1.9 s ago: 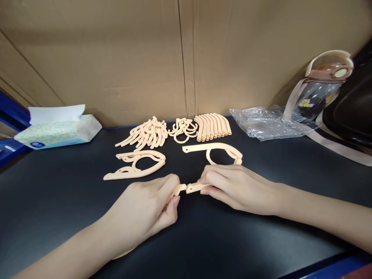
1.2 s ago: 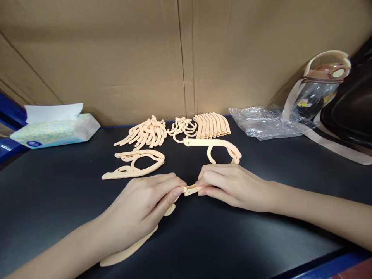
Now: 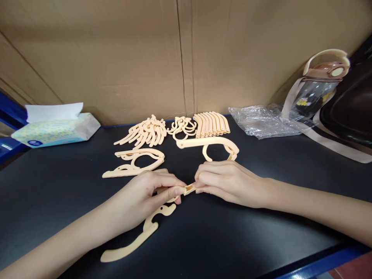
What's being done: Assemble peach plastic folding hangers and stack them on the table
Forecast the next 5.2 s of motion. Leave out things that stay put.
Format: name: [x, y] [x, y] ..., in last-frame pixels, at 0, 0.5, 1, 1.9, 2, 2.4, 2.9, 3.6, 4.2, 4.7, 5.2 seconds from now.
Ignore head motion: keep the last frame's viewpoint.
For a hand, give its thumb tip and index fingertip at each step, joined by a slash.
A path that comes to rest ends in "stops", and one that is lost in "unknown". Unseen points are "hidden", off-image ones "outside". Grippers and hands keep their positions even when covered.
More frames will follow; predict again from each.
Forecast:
peach folding hanger body with hook: [219, 156] [219, 156] [219, 157] [218, 157] [218, 157] [217, 157] [215, 158] [214, 159] [214, 160] [214, 159] [208, 165]
peach notched hanger arm: [173, 198] [178, 194] [178, 193] [178, 192] [178, 191] [178, 193] [179, 195] hidden hidden hidden [172, 196]
left hand: [184, 188]/[181, 205] [183, 186]/[184, 200] [177, 186]/[183, 196] [181, 193]/[185, 200] [180, 193]/[188, 193] [180, 193]/[197, 164] [185, 192]/[198, 163] [187, 194]/[198, 168] [186, 196]/[200, 167] [185, 195]/[200, 169] [179, 191]/[177, 197]
right hand: [197, 188]/[202, 192] [198, 187]/[201, 191] [198, 188]/[201, 191] [200, 187]/[201, 190] [199, 187]/[200, 189] [198, 188]/[198, 189] [198, 192]/[196, 193] [196, 192]/[199, 195] [197, 194]/[197, 196] [195, 196]/[199, 197] [209, 160]/[208, 166]

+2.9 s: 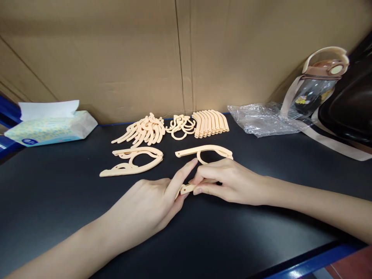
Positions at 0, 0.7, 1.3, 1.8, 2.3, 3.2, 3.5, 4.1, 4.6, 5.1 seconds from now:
peach folding hanger body with hook: [214, 157] [213, 157] [213, 158] [212, 157] [207, 163] [206, 167] stops
peach notched hanger arm: [177, 194] hidden hidden hidden [171, 194] [140, 179] [142, 173] [180, 176] [190, 175] [196, 180]
left hand: [184, 190]/[197, 162] [186, 193]/[197, 166] [185, 195]/[199, 165] [183, 194]/[198, 167] [178, 189]/[176, 195] [177, 204]/[181, 212] [179, 196]/[194, 198] [176, 198]/[194, 192] [190, 203]/[188, 173] [192, 211]/[195, 186]
right hand: [196, 190]/[195, 191] [195, 191]/[198, 194] [195, 192]/[195, 194] [194, 194]/[197, 195] [208, 158]/[207, 164] [204, 161]/[201, 162] [205, 159]/[201, 158] [205, 159]/[201, 157] [205, 159]/[200, 157] [206, 156]/[198, 155]

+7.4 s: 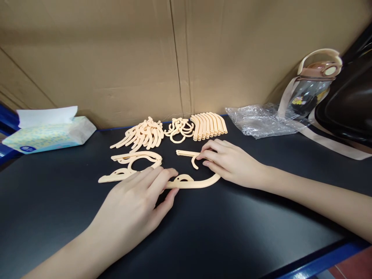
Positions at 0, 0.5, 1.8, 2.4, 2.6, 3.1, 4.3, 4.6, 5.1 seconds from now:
peach folding hanger body with hook: [200, 168] [200, 167] [198, 168] [199, 167] [199, 167] [199, 170] [188, 197] [182, 200] [171, 201]
peach notched hanger arm: [187, 180] [187, 175] [187, 168] [188, 169] [188, 169] [184, 169] [178, 179] [173, 178] [177, 174]
peach notched hanger arm: hidden hidden [144, 216] [172, 236] [184, 229] [231, 248] [211, 170] [212, 171] [212, 174]
left hand: [173, 185]/[174, 180] [176, 190]/[175, 191] [140, 186]/[162, 187] [168, 190]/[179, 188] [170, 186]/[186, 174] [170, 192]/[193, 175] [176, 196]/[185, 189] [170, 189]/[173, 190] [168, 184]/[177, 184]
right hand: [205, 163]/[198, 161] [205, 162]/[199, 161] [204, 164]/[198, 163] [199, 224]/[176, 220] [196, 233]/[176, 213] [203, 232]/[213, 228] [204, 174]/[198, 173] [205, 176]/[198, 172] [206, 180]/[199, 178]

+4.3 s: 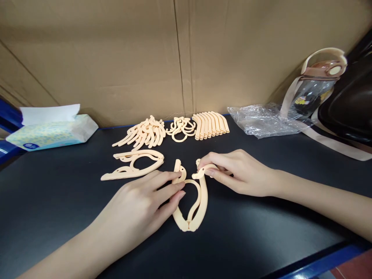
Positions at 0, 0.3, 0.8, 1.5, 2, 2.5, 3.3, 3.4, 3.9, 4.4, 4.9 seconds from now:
peach folding hanger body with hook: [190, 195] [185, 198] [173, 199] [173, 198] [182, 202] [180, 201] [175, 196] [175, 195] [178, 200] [178, 187] [181, 183]
peach notched hanger arm: [181, 177] [175, 176] [179, 172] [179, 171] [180, 167] [179, 170] [181, 168] [182, 167] [183, 164] [181, 165] [180, 160]
peach notched hanger arm: [214, 169] [215, 170] [214, 173] [214, 171] [212, 168] [210, 162] [212, 162] [219, 162] [217, 163] [209, 167] [206, 170]
left hand: [179, 194]/[187, 187] [173, 187]/[176, 188] [170, 182]/[179, 182] [165, 184]/[177, 183] [186, 202]/[194, 193] [187, 222]/[205, 207] [179, 192]/[180, 180] [179, 192]/[181, 179] [191, 218]/[202, 181] [187, 201]/[201, 184] [183, 194]/[180, 199]
right hand: [207, 173]/[201, 172] [208, 174]/[201, 170] [208, 178]/[201, 177] [208, 177]/[202, 175] [204, 171]/[201, 171] [204, 162]/[205, 168] [206, 161]/[215, 169] [202, 168]/[213, 167] [210, 166]/[223, 171] [208, 171]/[203, 175] [207, 173]/[211, 184]

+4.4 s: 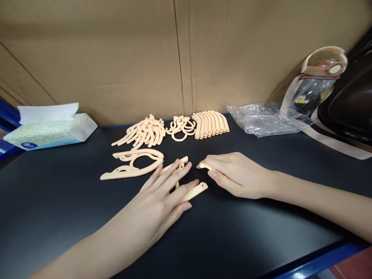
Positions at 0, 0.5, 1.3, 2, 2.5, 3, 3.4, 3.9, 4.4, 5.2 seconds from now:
peach folding hanger body with hook: [178, 186] [181, 182] [184, 185] [186, 186] [186, 187] [184, 187] [180, 188] [178, 188] [179, 192] [181, 189]
peach notched hanger arm: [181, 164] [180, 160] [181, 163] [183, 165] [185, 166] [184, 165] [179, 159] [181, 166] [177, 162] [177, 157]
peach notched hanger arm: [209, 167] [206, 170] [207, 176] [208, 180] [208, 181] [213, 185] [219, 177] [199, 167] [203, 187] [196, 199]
left hand: [187, 201]/[201, 183] [183, 193]/[180, 198] [183, 195]/[187, 195] [185, 197]/[194, 188] [185, 198]/[194, 189] [186, 200]/[190, 200] [183, 194]/[183, 195] [188, 199]/[188, 189] [194, 221]/[187, 174] [191, 222]/[184, 159]
right hand: [208, 170]/[203, 174] [208, 172]/[211, 183] [202, 181]/[213, 187] [203, 182]/[214, 186] [204, 188]/[215, 184] [203, 192]/[215, 186] [219, 182]/[220, 187] [211, 173]/[206, 182] [205, 214]/[216, 199] [214, 205]/[208, 207]

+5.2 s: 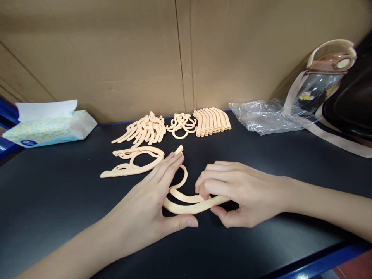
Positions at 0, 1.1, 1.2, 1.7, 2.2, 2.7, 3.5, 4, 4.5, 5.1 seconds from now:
peach folding hanger body with hook: [181, 188] [185, 187] [185, 189] [187, 191] [198, 188] [191, 185] [185, 181] [183, 177] [183, 178] [183, 181]
peach notched hanger arm: [177, 155] [179, 170] [179, 172] [179, 176] [185, 181] [178, 191] [172, 194] [170, 189] [170, 190] [170, 193]
peach notched hanger arm: [196, 198] [198, 191] [197, 193] [199, 191] [205, 172] [185, 169] [174, 172] [172, 168] [172, 169] hidden
left hand: [192, 221]/[185, 157] [168, 184]/[188, 160] [169, 185]/[189, 162] [171, 179]/[191, 167] [176, 190]/[192, 168] [190, 201]/[189, 165] [185, 199]/[185, 157] [184, 195]/[183, 155] [185, 198]/[183, 157] [177, 193]/[184, 158]
right hand: [215, 204]/[209, 206] [217, 182]/[209, 186] [216, 181]/[207, 184] [213, 178]/[205, 178] [209, 165]/[203, 164] [206, 213]/[191, 177] [202, 178]/[207, 174] [200, 178]/[213, 181] [201, 179]/[213, 183] [201, 186]/[213, 187]

